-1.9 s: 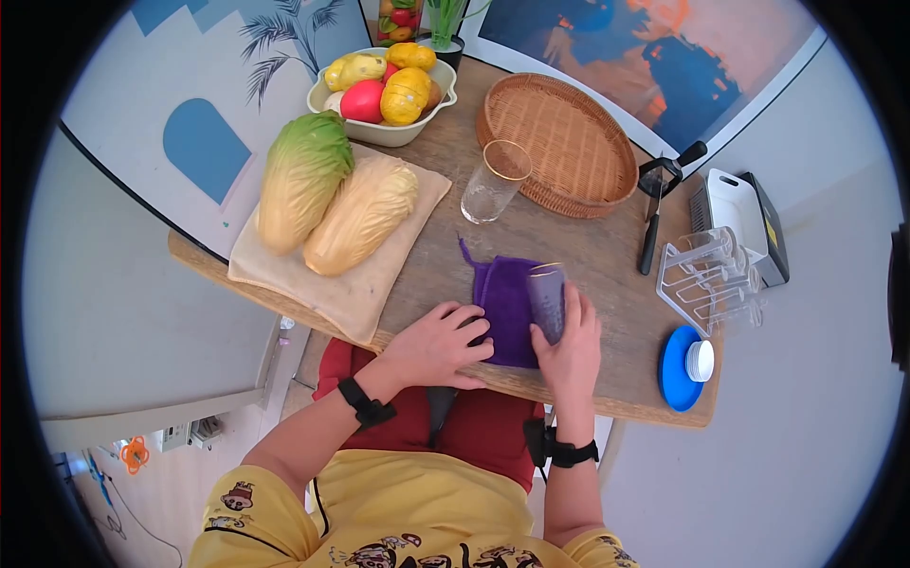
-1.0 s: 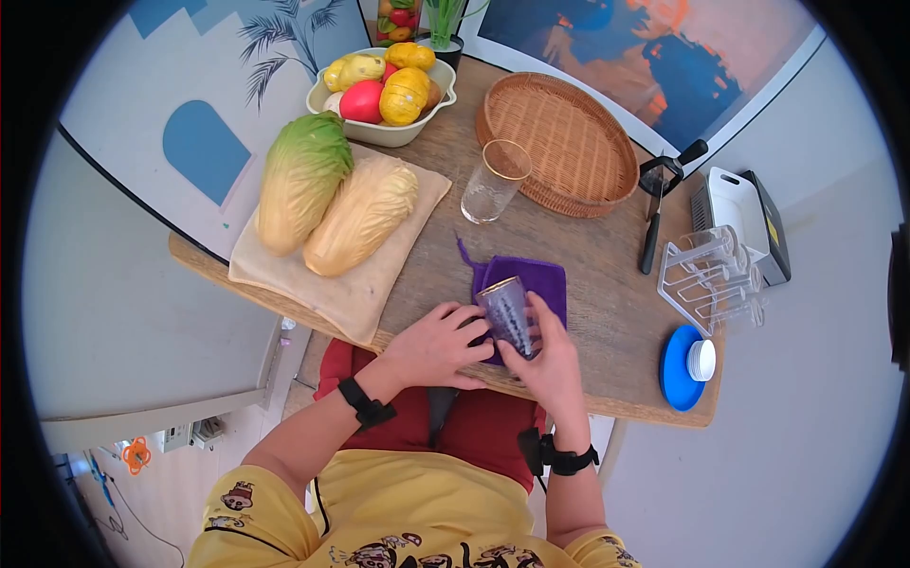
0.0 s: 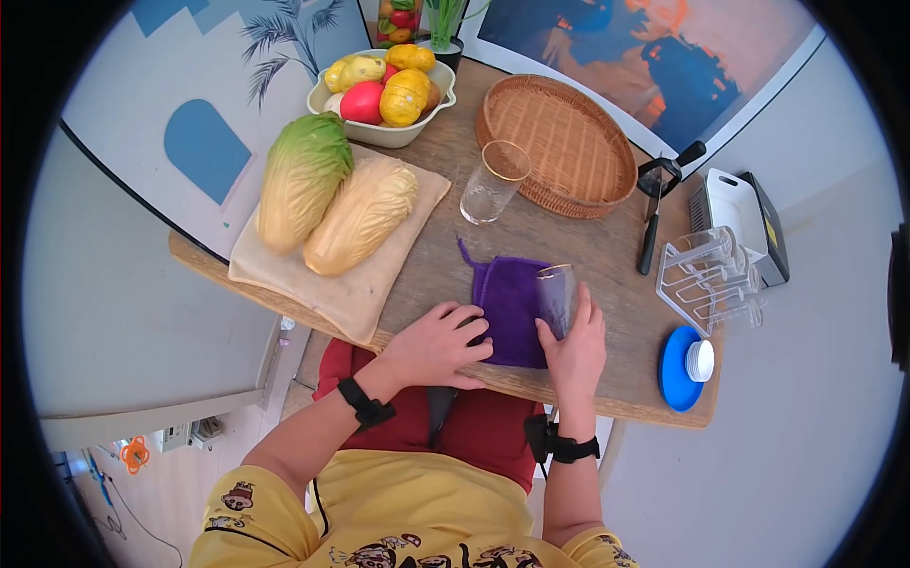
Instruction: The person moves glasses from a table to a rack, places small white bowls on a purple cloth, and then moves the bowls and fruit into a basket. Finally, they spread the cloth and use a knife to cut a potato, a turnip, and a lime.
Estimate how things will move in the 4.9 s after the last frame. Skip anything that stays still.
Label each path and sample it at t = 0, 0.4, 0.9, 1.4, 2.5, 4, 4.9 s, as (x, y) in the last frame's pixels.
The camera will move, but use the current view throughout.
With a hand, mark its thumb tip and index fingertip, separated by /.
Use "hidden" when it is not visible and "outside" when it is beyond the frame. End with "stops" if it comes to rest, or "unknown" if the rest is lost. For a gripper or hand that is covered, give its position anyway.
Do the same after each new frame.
clear gold-rimmed glass: (556, 301) (528, 310) (545, 310) (563, 317) (561, 316) (574, 195) (544, 204)
right hand: (542, 325)/(580, 287) (515, 334)/(552, 292) (519, 333)/(577, 278) (530, 337)/(590, 296) (529, 332)/(591, 296) (550, 203)/(603, 177) (523, 220)/(575, 185)

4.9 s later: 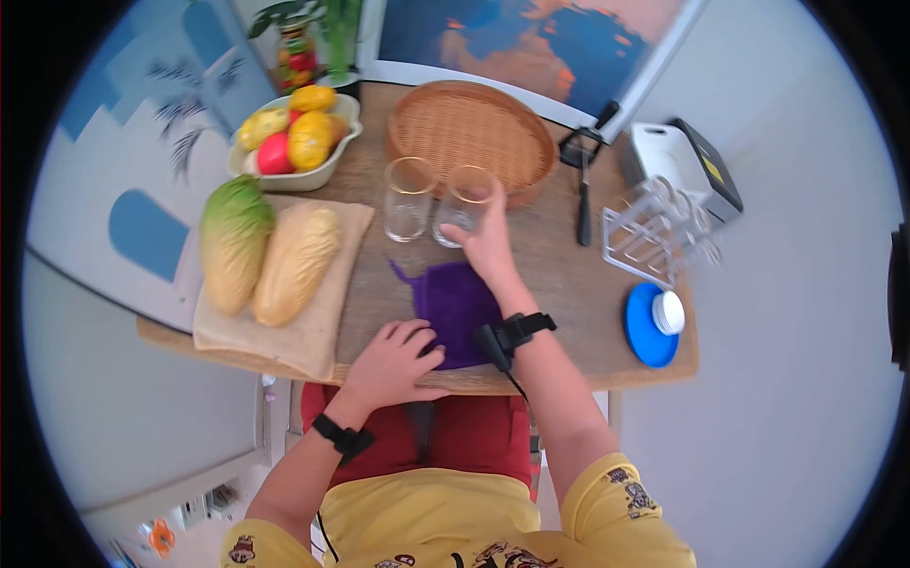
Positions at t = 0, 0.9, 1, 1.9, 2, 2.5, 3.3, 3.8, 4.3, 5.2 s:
clear gold-rimmed glass: (692, 253) (694, 252) (699, 251) (582, 293) (523, 296) (454, 321) (447, 324) (482, 297) (462, 310) (483, 299)
right hand: (447, 227)/(489, 179) (690, 242)/(718, 241) (690, 242)/(719, 241) (625, 287)/(634, 268) (563, 297)/(577, 282) (466, 357)/(478, 307) (452, 356)/(465, 302) (482, 324)/(503, 278) (463, 344)/(479, 292) (477, 330)/(504, 284)

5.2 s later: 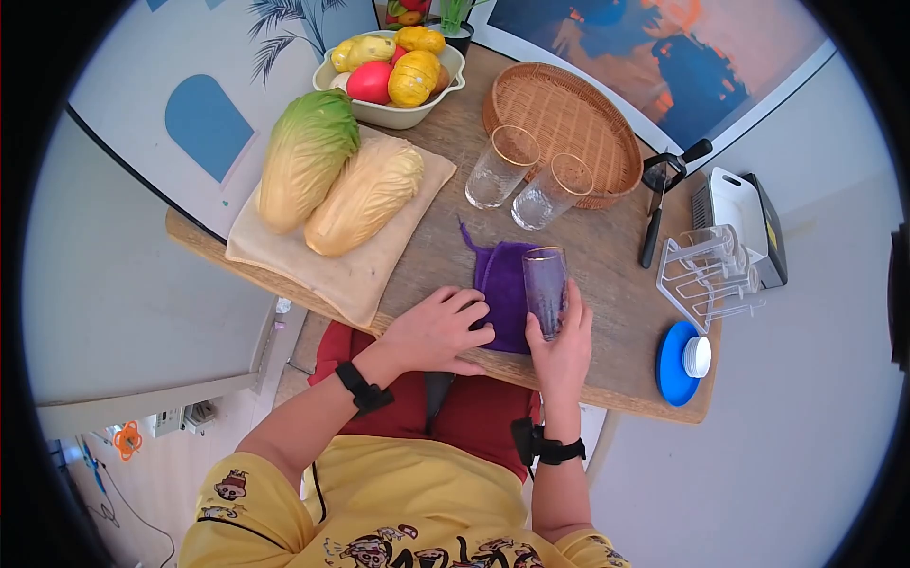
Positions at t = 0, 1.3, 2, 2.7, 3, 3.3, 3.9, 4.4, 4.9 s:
clear gold-rimmed glass: (546, 291) (558, 286) (538, 295) (542, 288) (539, 290) (521, 296) (515, 298) (540, 289) (522, 297)
right hand: (530, 320)/(570, 282) (544, 313)/(582, 279) (528, 324)/(561, 288) (534, 321)/(561, 281) (528, 323)/(555, 280) (516, 329)/(544, 285) (511, 331)/(540, 283) (534, 316)/(567, 282) (518, 330)/(553, 286)

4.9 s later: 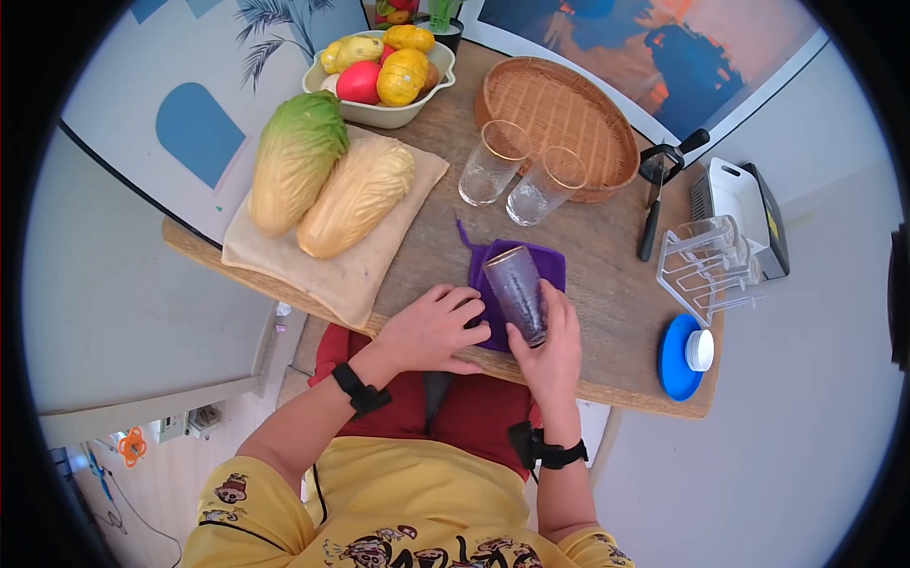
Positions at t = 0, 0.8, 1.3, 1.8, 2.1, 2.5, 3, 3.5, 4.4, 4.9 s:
clear gold-rimmed glass: (518, 294) (522, 293) (533, 290) (543, 287) (533, 290) (535, 289) (625, 317) (683, 237) (651, 196) (641, 210)
right hand: (515, 327)/(549, 282) (515, 326)/(548, 285) (520, 322)/(555, 279) (530, 316)/(566, 274) (521, 320)/(558, 277) (526, 319)/(561, 278) (611, 345)/(647, 307) (685, 282)/(696, 225) (664, 220)/(660, 173) (635, 224)/(675, 201)

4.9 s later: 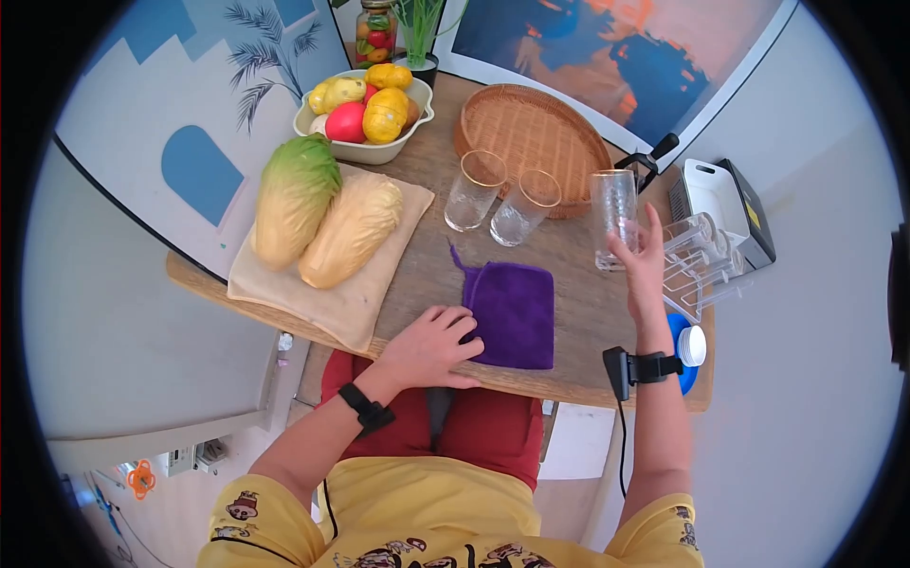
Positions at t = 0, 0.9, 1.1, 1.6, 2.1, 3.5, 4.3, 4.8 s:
clear gold-rimmed glass: (614, 219) (595, 218) (582, 219) (567, 224) stops
clear gold-rimmed glass: (684, 237) (684, 237) (684, 237) (684, 237) (684, 237) (761, 235) (501, 313) (529, 297)
right hand: (610, 233)/(647, 206) (576, 234)/(613, 202) (558, 239)/(591, 206) (540, 244)/(578, 210) (656, 233)/(665, 206) (761, 254)/(785, 231) (503, 356)/(544, 323) (525, 335)/(546, 285)

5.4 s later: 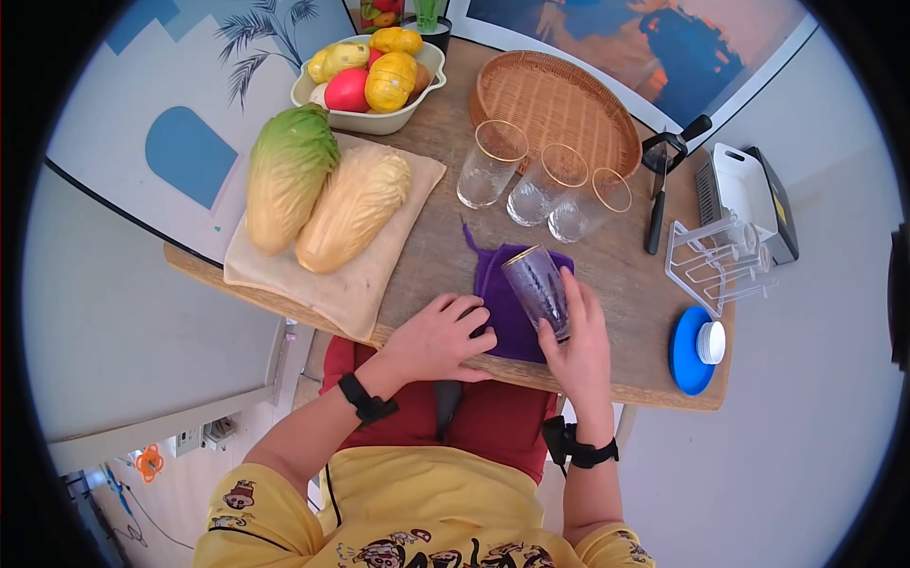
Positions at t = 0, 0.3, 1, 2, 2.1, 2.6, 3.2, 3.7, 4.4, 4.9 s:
clear gold-rimmed glass: (539, 291) (531, 290) (538, 290) (518, 313) (526, 308) (514, 316) (533, 305) (531, 303) (531, 306) (548, 294)
right hand: (538, 326)/(563, 272) (527, 329)/(557, 271) (529, 325)/(561, 268) (517, 350)/(544, 286) (524, 344)/(550, 285) (518, 350)/(541, 285) (527, 342)/(556, 280) (526, 338)/(554, 277) (533, 335)/(553, 279) (540, 323)/(569, 269)

